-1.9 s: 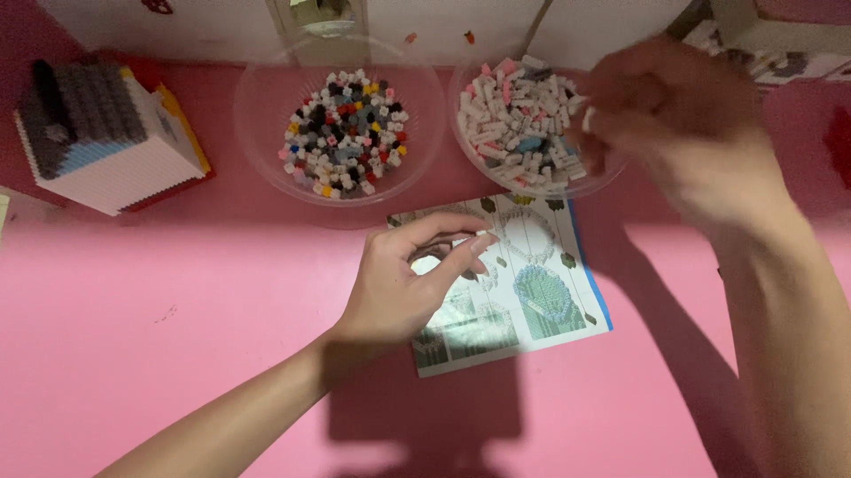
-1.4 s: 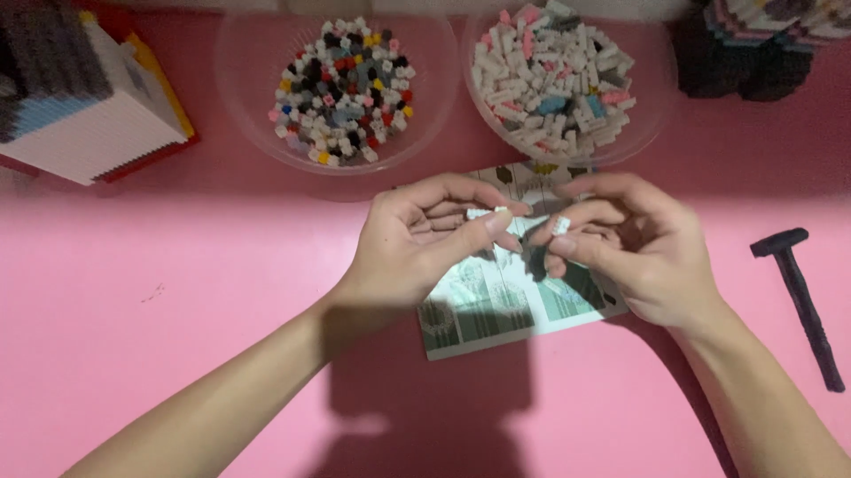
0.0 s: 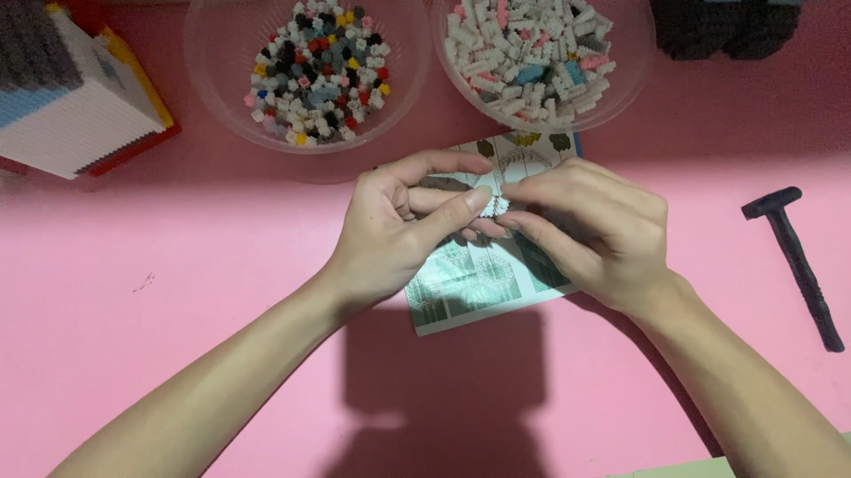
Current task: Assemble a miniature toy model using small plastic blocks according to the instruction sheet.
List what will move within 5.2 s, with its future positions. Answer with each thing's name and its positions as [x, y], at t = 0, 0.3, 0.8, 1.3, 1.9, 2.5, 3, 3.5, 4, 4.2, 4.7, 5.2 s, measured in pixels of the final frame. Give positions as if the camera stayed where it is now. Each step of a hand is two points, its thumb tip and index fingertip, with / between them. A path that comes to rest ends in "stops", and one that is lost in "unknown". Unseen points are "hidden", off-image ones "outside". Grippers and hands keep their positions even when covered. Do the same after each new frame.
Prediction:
white block assembly: [488, 207] [487, 210] [490, 211] [489, 215] [487, 216] [487, 217] [491, 215] [505, 212] [506, 207] [505, 205] [498, 204] [505, 208]
left hand: [485, 198]/[496, 169] [486, 200]/[495, 166] [487, 202]/[499, 168] [489, 205]/[500, 171] [486, 204]/[495, 170] [488, 208]/[496, 178] [491, 209]/[498, 175] [493, 210]/[508, 214] [491, 211]/[510, 215] [489, 209]/[509, 218] [486, 195]/[509, 216] [492, 202]/[517, 210]
right hand: [504, 214]/[507, 192] [504, 224]/[502, 197] [505, 218]/[510, 197] [501, 218]/[508, 194] [502, 222]/[508, 197] [499, 228]/[501, 205] [500, 224]/[504, 204] [506, 222]/[520, 201] [504, 217]/[506, 203] [502, 217]/[507, 205] [508, 216]/[511, 174] [511, 214]/[516, 190]

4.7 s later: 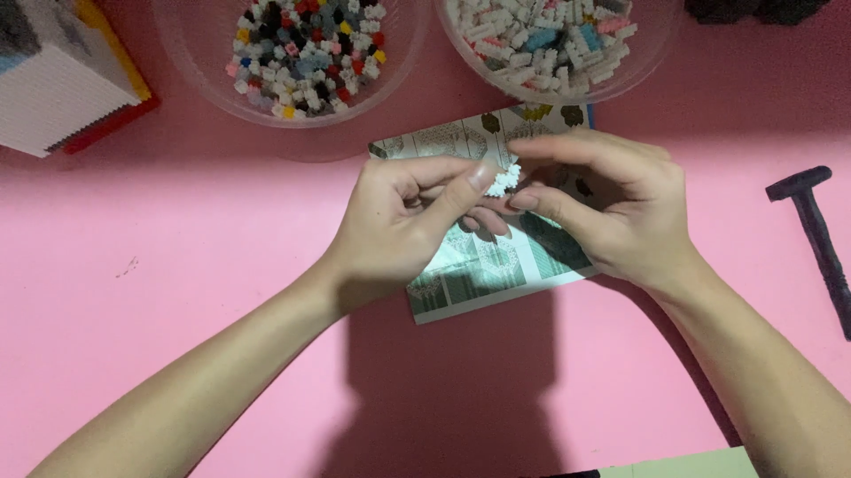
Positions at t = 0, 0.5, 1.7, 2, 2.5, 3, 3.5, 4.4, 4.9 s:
white block assembly: [503, 181] [510, 186] [512, 182] [508, 173] [513, 183] [516, 183] [516, 184] [531, 181] [528, 188]
left hand: [490, 171]/[514, 194] [497, 179]/[524, 188] [494, 189]/[521, 184] [497, 171]/[522, 184] [496, 172]/[530, 187] [499, 177]/[531, 178] [478, 152]/[526, 168] [516, 200]/[523, 179] [514, 201]/[520, 187]
right hand: [513, 195]/[517, 149] [516, 192]/[522, 166] [514, 196]/[514, 179] [517, 206]/[516, 160] [516, 196]/[523, 163] [518, 193]/[524, 161] [528, 187]/[532, 158] [546, 179]/[545, 153] [549, 186]/[545, 155]

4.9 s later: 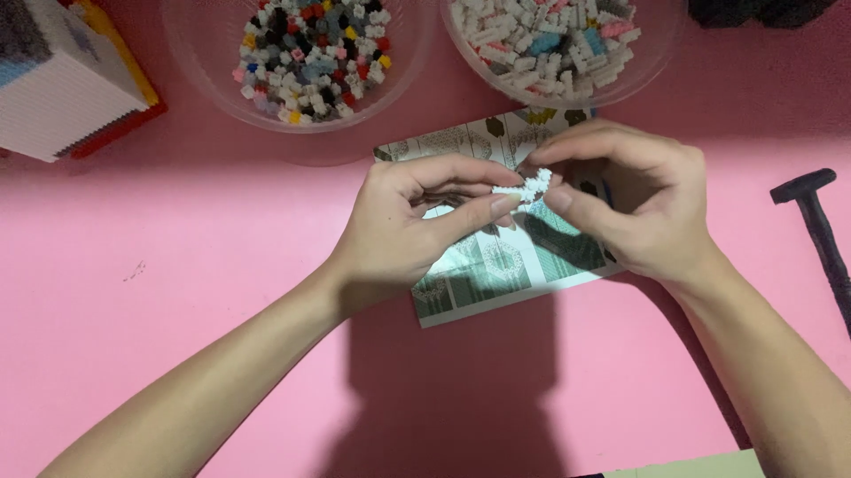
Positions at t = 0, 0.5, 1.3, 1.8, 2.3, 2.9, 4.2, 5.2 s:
white block assembly: [525, 190] [513, 202] [495, 173] [497, 173] [502, 181] [491, 179] [494, 221] [496, 220]
small white block: hidden hidden hidden hidden [570, 192] hidden [517, 203] [513, 205]
left hand: [511, 203]/[517, 189] [519, 224]/[527, 181] [485, 188]/[490, 177] [491, 189]/[502, 171] [496, 189]/[506, 176] [491, 189]/[506, 179] [499, 204]/[518, 221] [502, 204]/[513, 229]
right hand: [546, 188]/[543, 158] [536, 199]/[538, 190] [565, 83]/[597, 93] [596, 52]/[599, 81] [583, 219]/[564, 153] [524, 244]/[523, 182] [511, 219]/[518, 183] [510, 222]/[511, 190]

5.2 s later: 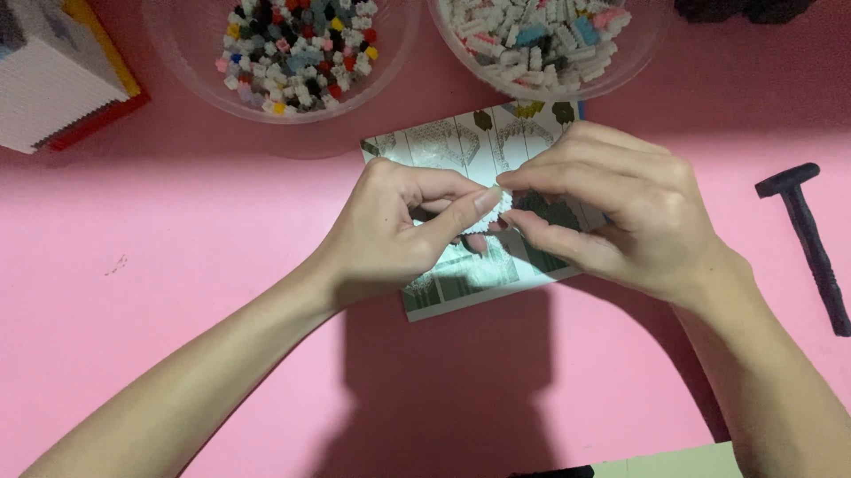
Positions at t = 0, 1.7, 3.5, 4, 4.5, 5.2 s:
white block assembly: [489, 215] [506, 177] [496, 154] [485, 179] [485, 179] [498, 184]
left hand: [495, 199]/[507, 225] [420, 125]/[463, 152] unknown
right hand: [504, 218]/[505, 185] [528, 173]/[531, 160] [514, 163]/[526, 146] [521, 152]/[512, 138] [514, 160]/[506, 143] [517, 164]/[512, 152]

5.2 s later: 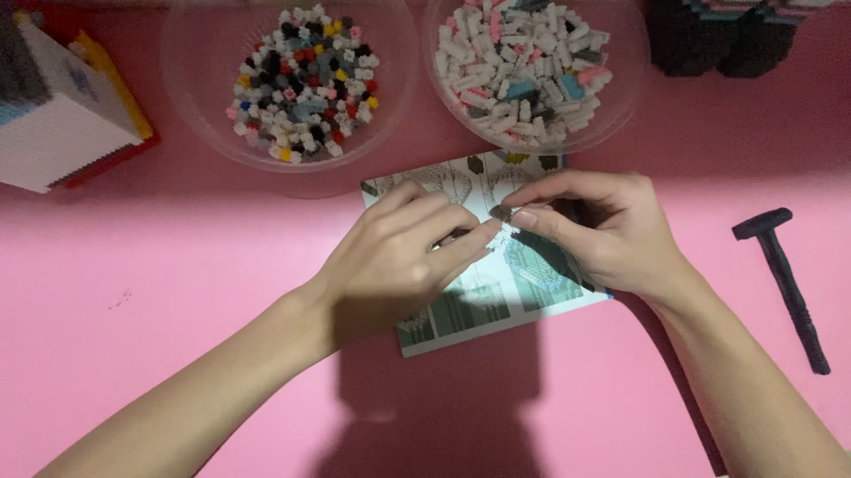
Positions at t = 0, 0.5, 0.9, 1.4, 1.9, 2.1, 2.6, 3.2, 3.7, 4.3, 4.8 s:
white block assembly: [500, 236] [505, 240] [501, 241] [503, 243] [508, 239] [510, 238] [510, 240] [509, 241] [508, 239] [508, 236] [466, 243]
left hand: [481, 238]/[490, 228] [487, 237]/[499, 221] [474, 235]/[501, 219] [484, 239]/[499, 222] [490, 234]/[494, 230] [494, 233]/[488, 236] [499, 238]/[492, 234] [497, 238]/[488, 236] [488, 236]/[509, 222] [485, 230]/[506, 220] [492, 268]/[496, 239]
right hand: [517, 214]/[513, 201] [521, 210]/[513, 202] [521, 206]/[513, 198] [520, 209]/[512, 201] [525, 208]/[515, 200] [528, 208]/[517, 200] [526, 209]/[518, 203] [526, 209]/[517, 204] [526, 210]/[518, 206] [523, 211]/[520, 205] [502, 247]/[505, 238]

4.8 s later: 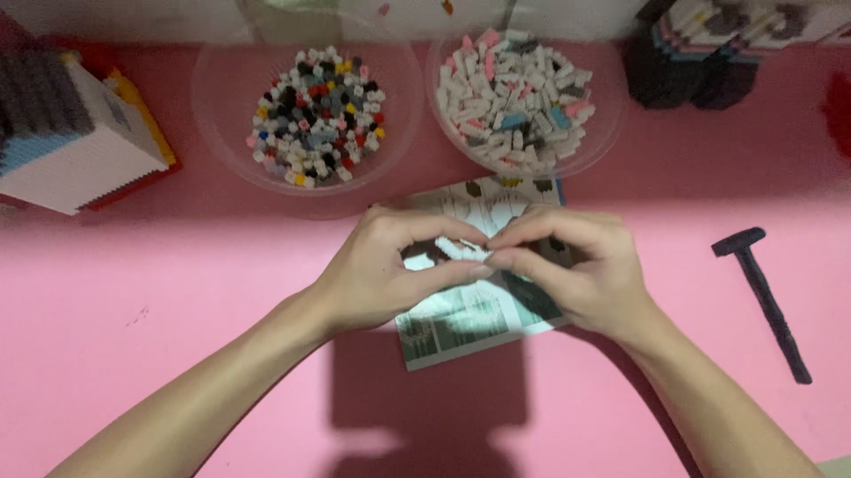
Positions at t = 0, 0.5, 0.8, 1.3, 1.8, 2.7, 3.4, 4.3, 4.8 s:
white block assembly: [463, 251] [448, 226] [445, 219] [444, 215] [448, 216] [446, 211] [448, 191] [484, 203] [490, 211]
small white block: hidden hidden hidden [554, 87] [546, 227] [518, 221] [509, 227] [496, 244] [489, 254]
left hand: [487, 273]/[490, 247] [471, 236]/[468, 233] [466, 229]/[471, 221] [468, 219]/[474, 217] [471, 220]/[476, 210] [475, 224]/[479, 222] [465, 210]/[477, 208] [471, 222]/[479, 207] [470, 228]/[480, 208]
right hand: [495, 255]/[498, 247] [545, 105]/[541, 96] [531, 102]/[537, 97] [557, 98]/[572, 100] [543, 232]/[544, 224] [527, 227]/[515, 213] [506, 244]/[500, 222] [499, 271]/[488, 241] [488, 262]/[492, 239]

